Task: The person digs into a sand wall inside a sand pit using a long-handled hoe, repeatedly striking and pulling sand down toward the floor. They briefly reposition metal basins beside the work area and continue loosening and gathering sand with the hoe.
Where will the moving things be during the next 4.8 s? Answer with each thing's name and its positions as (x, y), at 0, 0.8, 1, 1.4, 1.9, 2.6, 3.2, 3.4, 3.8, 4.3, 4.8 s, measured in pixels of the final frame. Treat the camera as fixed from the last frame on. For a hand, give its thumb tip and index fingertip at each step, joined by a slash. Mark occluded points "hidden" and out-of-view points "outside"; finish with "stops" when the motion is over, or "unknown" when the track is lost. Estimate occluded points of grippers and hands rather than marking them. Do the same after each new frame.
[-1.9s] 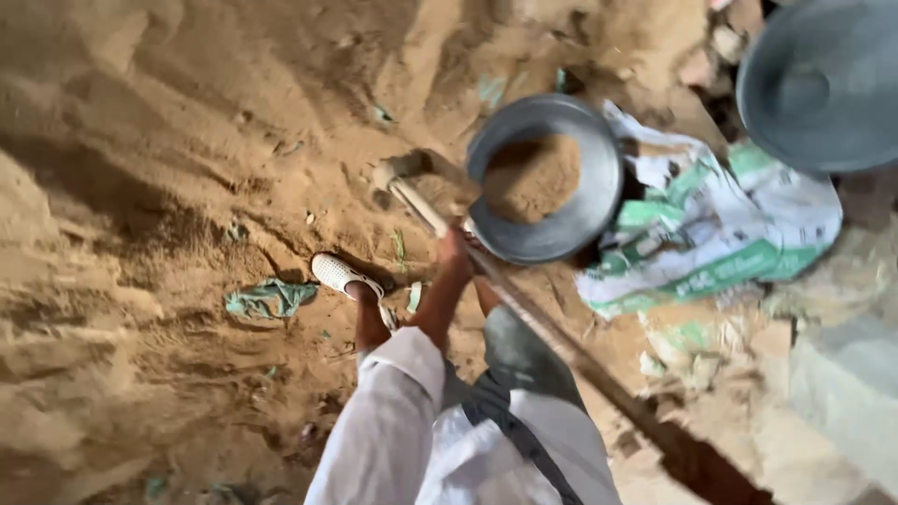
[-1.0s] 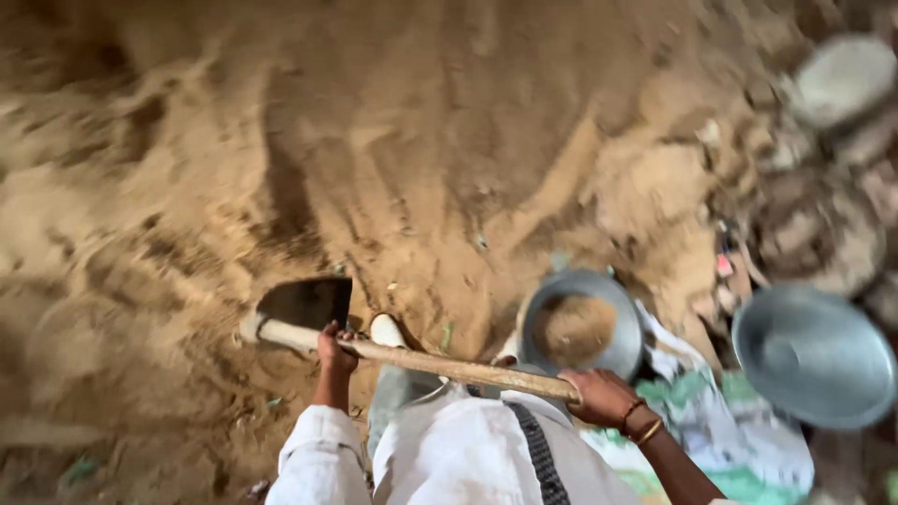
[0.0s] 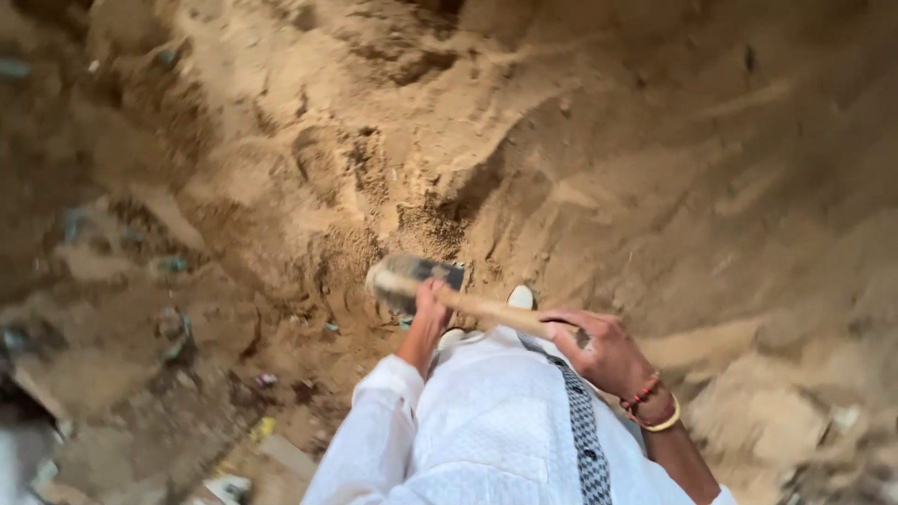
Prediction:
long-handled hoe: (463, 302) (355, 146) (322, 65) outside outside (348, 57) (334, 83) (314, 112) (305, 109) (330, 52) outside
left hand: (433, 272)/(431, 282) (415, 145)/(418, 155) (371, 66)/(371, 76) outside (354, 41)/(357, 53) (391, 107)/(393, 114) (357, 132)/(358, 131) (329, 192)/(322, 188) (280, 220)/(278, 218) (312, 219)/(304, 215) (365, 47)/(365, 48)
right hand: (550, 334)/(541, 319) (570, 273)/(565, 247) (500, 222)/(507, 200) (331, 25)/(350, 18) (342, 83)/(342, 88) (349, 101)/(361, 115) (341, 28)/(348, 43) (341, 103)/(342, 114) (309, 123)/(314, 131) (305, 68)/(308, 78) outside

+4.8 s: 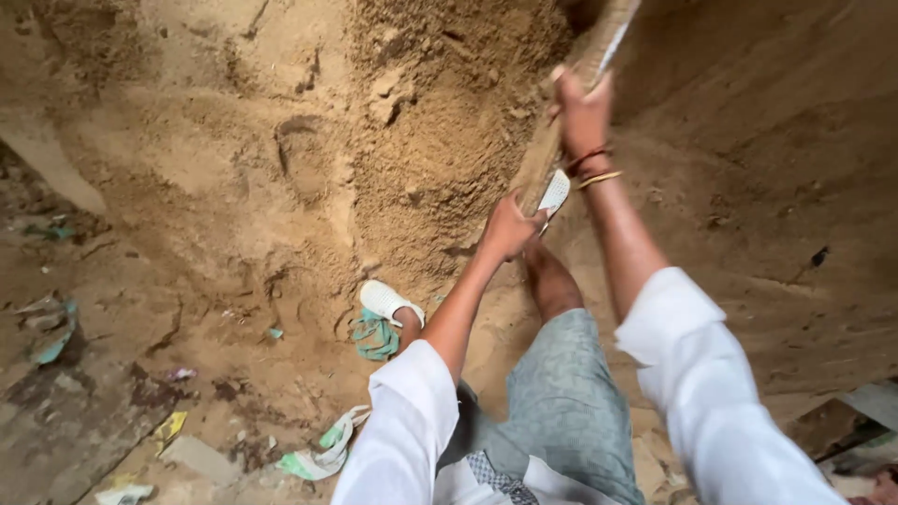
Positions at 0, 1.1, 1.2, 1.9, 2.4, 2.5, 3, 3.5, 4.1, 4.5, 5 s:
long-handled hoe: (589, 70) (442, 223) (437, 231) (339, 99) (339, 255) (336, 271) (349, 279) (593, 269) (544, 289) (464, 298) (472, 296)
left hand: (546, 218)/(534, 197) (375, 423)/(358, 411) (367, 437)/(350, 415) (385, 247)/(377, 228) (392, 437)/(383, 419) (378, 456)/(369, 440) (355, 483)/(333, 467) (427, 447)/(425, 425) (533, 457)/(533, 449) (462, 471)/(453, 470) (481, 474)/(474, 466)
right hand: (560, 63)/(582, 61) (414, 238)/(420, 243) (408, 258)/(409, 264) (295, 150)/(330, 132) (349, 364)/(359, 358) (339, 376)/(349, 364) (328, 283)/(331, 286) (530, 303)/(525, 312) (527, 319)/(536, 323) (447, 309)/(465, 314) (457, 326)/(461, 332)

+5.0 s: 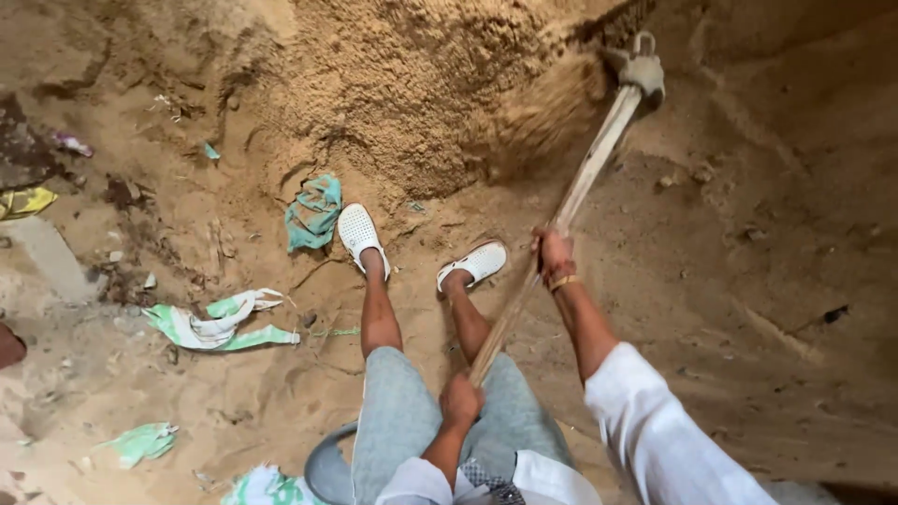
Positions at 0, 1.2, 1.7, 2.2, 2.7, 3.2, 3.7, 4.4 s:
long-handled hoe: (568, 208) (468, 218) (456, 253) (578, 216) (519, 220) (499, 217) (517, 255) (611, 219)
left hand: (475, 385)/(468, 375) (462, 382)/(450, 371) (435, 435)/(430, 430) (481, 395)/(465, 374) (492, 356)/(478, 341) (452, 360)/(439, 348) (437, 423)/(425, 419) (526, 344)/(521, 326)
right hand: (535, 230)/(538, 238) (453, 235)/(460, 244) (441, 265)/(443, 276) (525, 252)/(533, 249) (491, 257)/(493, 259) (483, 217)/(483, 230) (487, 276)/(491, 279) (565, 242)/(564, 247)

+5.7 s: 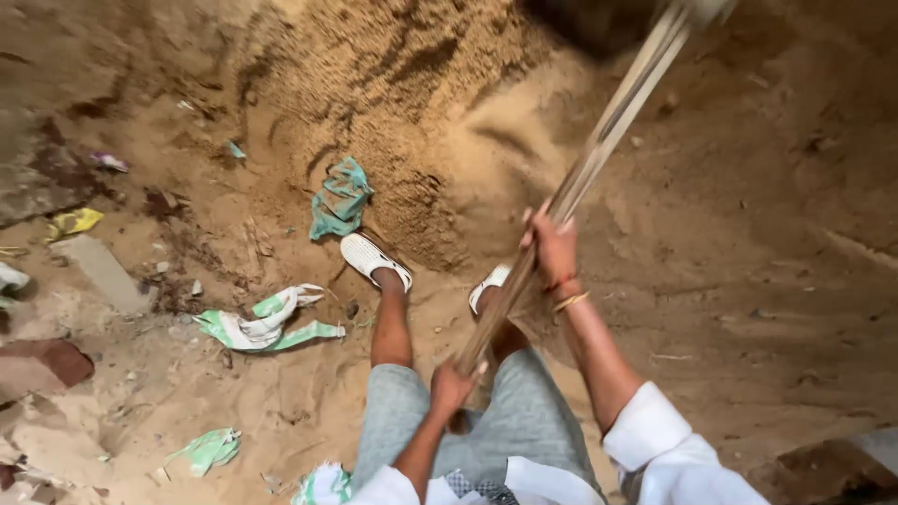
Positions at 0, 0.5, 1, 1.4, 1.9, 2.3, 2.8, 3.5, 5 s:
long-handled hoe: (589, 161) (493, 50) (439, 169) (427, 162) (458, 145) (498, 148) (410, 162) outside outside
left hand: (485, 368)/(461, 357) (502, 208)/(488, 199) (488, 322)/(491, 333) (427, 312)/(421, 336) (473, 196)/(449, 181) (503, 163)/(489, 171) (452, 217)/(445, 233) outside outside
right hand: (532, 211)/(534, 221) (465, 125)/(477, 123) (437, 265)/(447, 264) (448, 332)/(474, 294) (457, 314)/(490, 286) (476, 342)/(502, 319) (446, 383)/(465, 367) (274, 155)/(295, 143) (334, 16)/(357, 2)

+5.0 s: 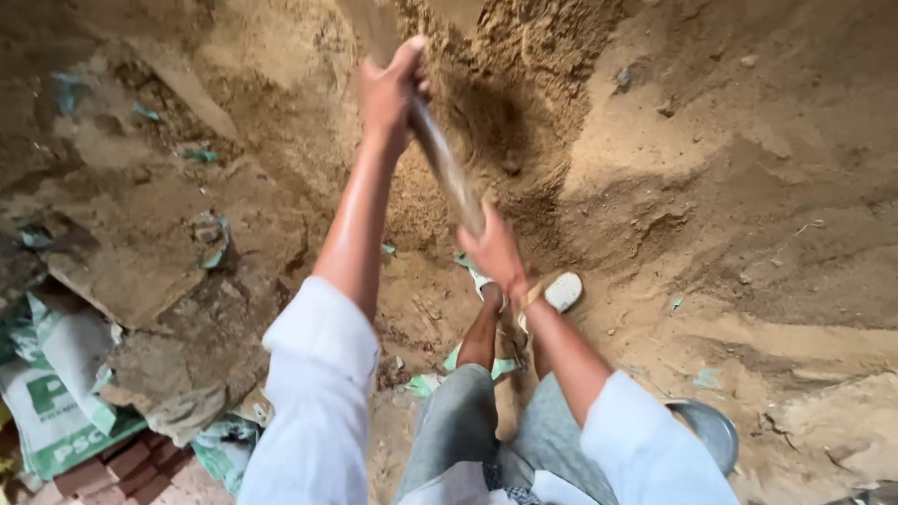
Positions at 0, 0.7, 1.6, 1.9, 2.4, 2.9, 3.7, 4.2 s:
long-handled hoe: (393, 70) (509, 215) (497, 228) (388, 142) (303, 133) (342, 189) (323, 189) (503, 25)
left hand: (421, 53)/(416, 68) (543, 290)/(538, 298) (526, 260)/(521, 260) (421, 171)/(413, 181) (351, 187)/(351, 193) (381, 218)/(381, 232) (364, 210)/(362, 215) (537, 42)/(526, 59)
right hand: (461, 231)/(468, 213) (541, 366)/(560, 338) (541, 406)/(555, 388) (466, 331)/(480, 314) (356, 271)/(362, 253) (392, 313)/(400, 293) (430, 335)/(441, 314) (525, 180)/(543, 161)

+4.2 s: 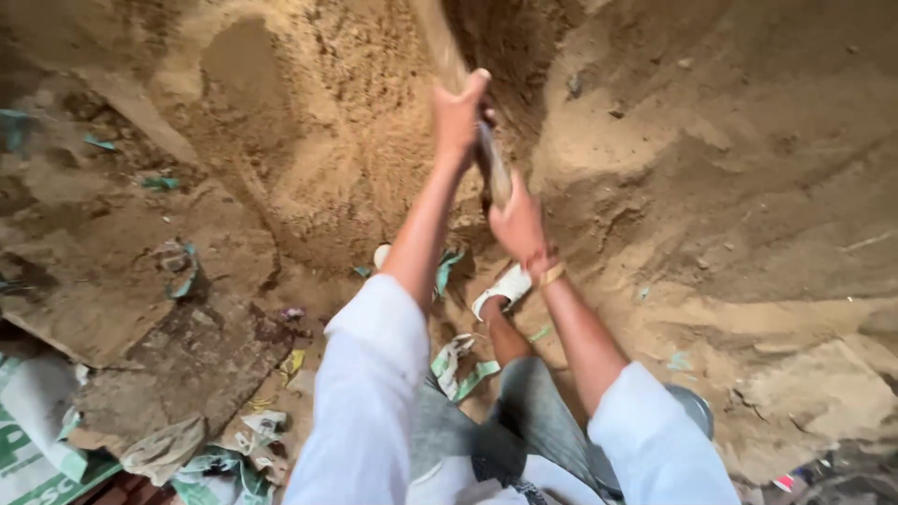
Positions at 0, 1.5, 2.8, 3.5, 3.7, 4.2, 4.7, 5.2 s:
long-handled hoe: (446, 56) (479, 239) (375, 172) (408, 221) (406, 225) (570, 66) (622, 103) (587, 195)
left hand: (480, 72)/(472, 88) (523, 258)/(523, 267) (425, 224)/(424, 234) (425, 237)/(425, 244) (433, 254)/(427, 256) (623, 73)/(597, 78) (615, 181)/(610, 183) (599, 286)/(594, 288)
right hand: (489, 202)/(505, 181) (581, 411)/(592, 391) (408, 293)/(425, 270) (456, 375)/(458, 366) (458, 392)/(467, 377) (558, 257)/(565, 252) (596, 228)/(609, 214) (587, 356)/(610, 331)

